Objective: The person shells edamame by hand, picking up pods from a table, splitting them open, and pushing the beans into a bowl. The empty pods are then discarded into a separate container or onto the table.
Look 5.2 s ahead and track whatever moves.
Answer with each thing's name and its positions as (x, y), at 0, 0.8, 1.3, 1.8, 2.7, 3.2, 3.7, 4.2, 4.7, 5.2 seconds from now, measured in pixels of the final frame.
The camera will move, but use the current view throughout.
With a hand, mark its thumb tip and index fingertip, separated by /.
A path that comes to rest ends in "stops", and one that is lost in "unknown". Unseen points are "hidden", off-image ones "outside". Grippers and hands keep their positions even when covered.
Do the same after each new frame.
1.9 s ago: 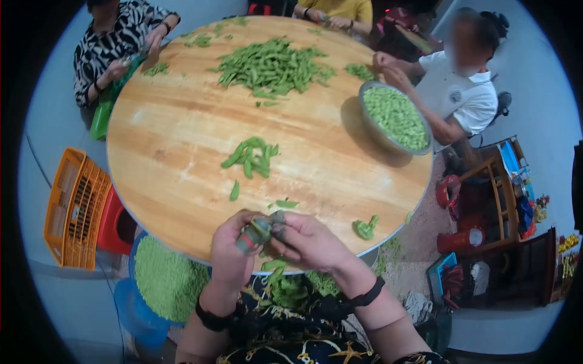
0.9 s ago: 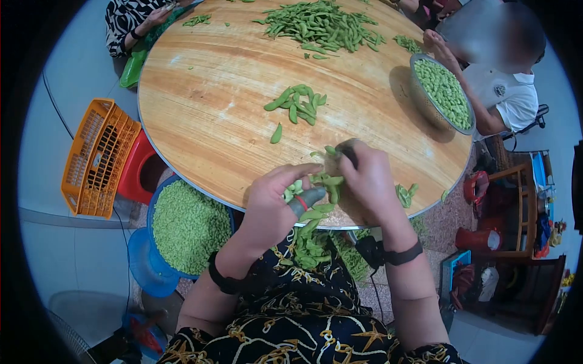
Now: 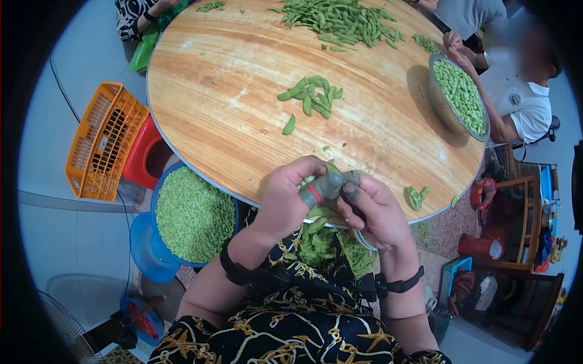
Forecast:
green edamame pod: (289, 125) (289, 125) (289, 125) (289, 125) (289, 125) (289, 125) (289, 125) (289, 125) (289, 132) (300, 165)
handful of shelled beans: (302, 177) (305, 181) hidden hidden (222, 226) hidden hidden hidden hidden hidden
left hand: (333, 180)/(328, 179) (335, 190)/(329, 170) (323, 184)/(326, 180) (305, 181)/(313, 180) (227, 204)/(240, 203) (168, 194)/(162, 183) (273, 210)/(273, 202) (248, 178)/(244, 169) (269, 142)/(269, 130) (292, 148)/(293, 146)
right hand: (350, 184)/(340, 197) (352, 180)/(345, 180) (355, 164)/(365, 161) (325, 172)/(322, 172) (279, 187)/(277, 183) (287, 182)/(284, 185) (290, 197)/(286, 204) (318, 154)/(330, 150) (300, 137)/(312, 132) (316, 172)/(313, 191)

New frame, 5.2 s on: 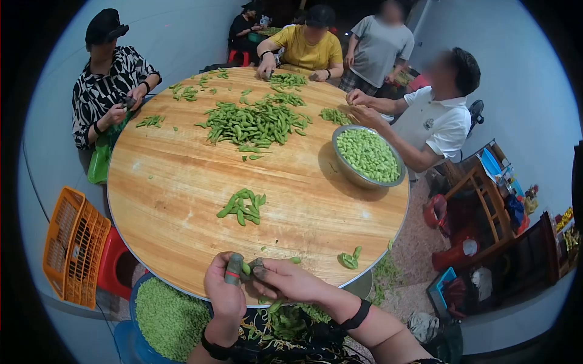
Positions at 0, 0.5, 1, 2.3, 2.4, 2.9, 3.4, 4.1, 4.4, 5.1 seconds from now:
green edamame pod: (245, 268) (257, 273) (245, 255) hidden hidden hidden hidden hidden hidden hidden
handful of shelled beans: hidden hidden hidden (202, 269) hidden hidden hidden hidden (245, 271) hidden
left hand: (235, 258)/(236, 256) (247, 267)/(253, 267) (245, 265)/(251, 249) (210, 266)/(208, 252) (229, 269)/(223, 255) (248, 272)/(244, 268) (250, 271)/(250, 268) (261, 269)/(260, 267) (258, 267)/(256, 263) (232, 253)/(230, 233)
right hand: (255, 272)/(258, 285) (265, 269)/(261, 275) (266, 220)/(262, 220) (246, 268)/(250, 263) (243, 265)/(247, 263) (260, 266)/(263, 272) (261, 271)/(259, 280) (269, 271)/(264, 277) (268, 272)/(269, 277) (255, 200)/(251, 191)

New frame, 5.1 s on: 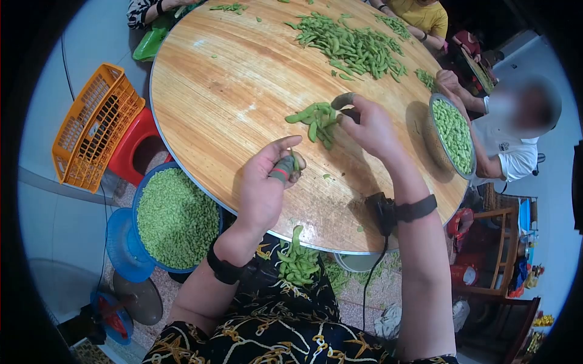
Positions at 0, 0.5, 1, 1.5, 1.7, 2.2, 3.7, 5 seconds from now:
green edamame pod: (332, 116) (339, 176) (325, 199) (325, 208) (322, 189) hidden hidden hidden
green edamame pod: hidden (337, 131) (337, 131) (337, 131) (337, 131) (337, 131) (326, 202) hidden
left hand: (296, 167)/(303, 142) (325, 179)/(331, 166) (325, 183)/(323, 185) (321, 196)/(326, 191) (333, 204)/(328, 184) (318, 191)/(329, 182) (329, 205)/(330, 202) (319, 194)/(320, 185)
right hand: (342, 118)/(340, 107) (354, 175)/(348, 182) (339, 200)/(331, 217) (337, 209)/(330, 221) (336, 205)/(330, 208) (354, 138)/(348, 127) (337, 204)/(327, 212) (343, 205)/(332, 216)

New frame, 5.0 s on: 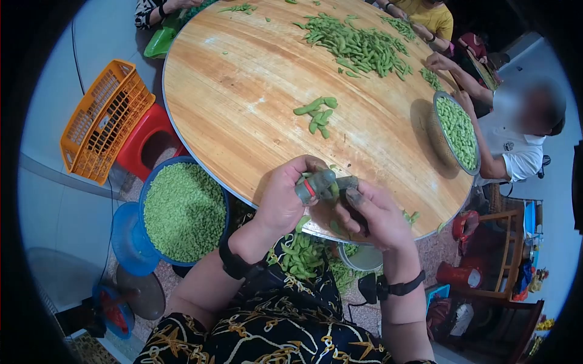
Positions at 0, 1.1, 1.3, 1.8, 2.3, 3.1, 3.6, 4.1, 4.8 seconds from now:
green edamame pod: (323, 131) (323, 131) (323, 131) (336, 151) (335, 193) (330, 183) hidden hidden hidden
green edamame pod: hidden hidden hidden hidden (320, 133) (319, 128) (350, 156) (332, 191) (332, 188)
left hand: (326, 178)/(327, 171) (337, 181)/(334, 174) (331, 181)/(330, 170) (331, 169)/(332, 162) (332, 179)/(332, 167) (319, 186)/(333, 175) (338, 181)/(341, 164) (329, 182)/(329, 176) (345, 195)/(342, 182)
right hand: (349, 189)/(337, 201) (343, 186)/(336, 189) (345, 180)/(339, 183) (345, 164)/(336, 169) (348, 187)/(349, 186) (333, 131)/(340, 127) (363, 157)/(356, 161) (355, 191)/(342, 205) (346, 193)/(340, 198)

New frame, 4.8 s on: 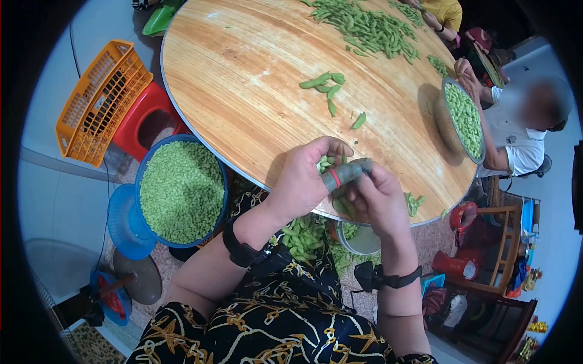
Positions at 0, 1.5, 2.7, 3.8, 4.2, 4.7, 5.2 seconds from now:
green edamame pod: (359, 120) (334, 161) (346, 185) hidden hidden hidden hidden
green edamame pod: (332, 92) (332, 92) (332, 92) (335, 91) (348, 120) (327, 129) (328, 137)
left hand: (354, 172)/(352, 158) (270, 168)/(267, 149) (349, 195)/(353, 183) (300, 128)/(301, 117) (321, 136)/(327, 115) (337, 139)/(338, 134) (339, 147)/(341, 144)
right hand: (355, 170)/(348, 175) (360, 172)/(357, 170) (359, 191)/(354, 198) (347, 92)/(346, 83) (356, 120)/(351, 124) (357, 152)/(347, 172) (356, 158)/(348, 167)

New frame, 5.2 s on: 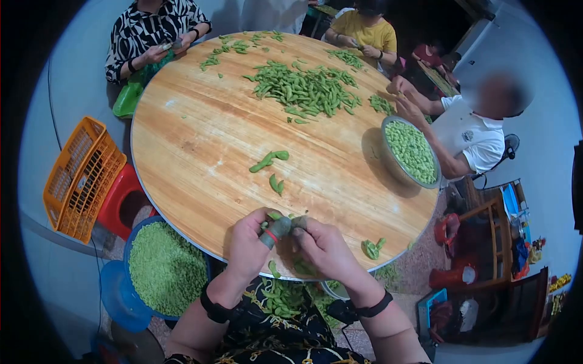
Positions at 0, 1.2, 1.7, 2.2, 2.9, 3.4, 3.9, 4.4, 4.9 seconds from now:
green edamame pod: (276, 217) (291, 232) hidden hidden hidden hidden hidden hidden hidden
green edamame pod: (273, 182) (273, 182) (273, 182) (284, 190) (281, 235) (275, 228) (281, 239) (281, 239) hidden
green edamame pod: (280, 187) (280, 187) (280, 187) (280, 187) (280, 187) (280, 187) (280, 187) (302, 213) (281, 232)
left hand: (285, 225)/(286, 221) (299, 246)/(289, 220) (269, 223)/(273, 205) (280, 226)/(274, 201) (277, 228)/(280, 224) (287, 234)/(285, 228) (276, 234)/(288, 223) (286, 231)/(291, 220) (273, 231)/(272, 226)
right hand: (299, 232)/(295, 239) (303, 224)/(303, 224) (306, 256)/(306, 255) (294, 194)/(301, 191) (296, 234)/(288, 243) (291, 237)/(287, 245) (289, 192)/(289, 185) (306, 209)/(303, 214) (294, 235)/(292, 248)

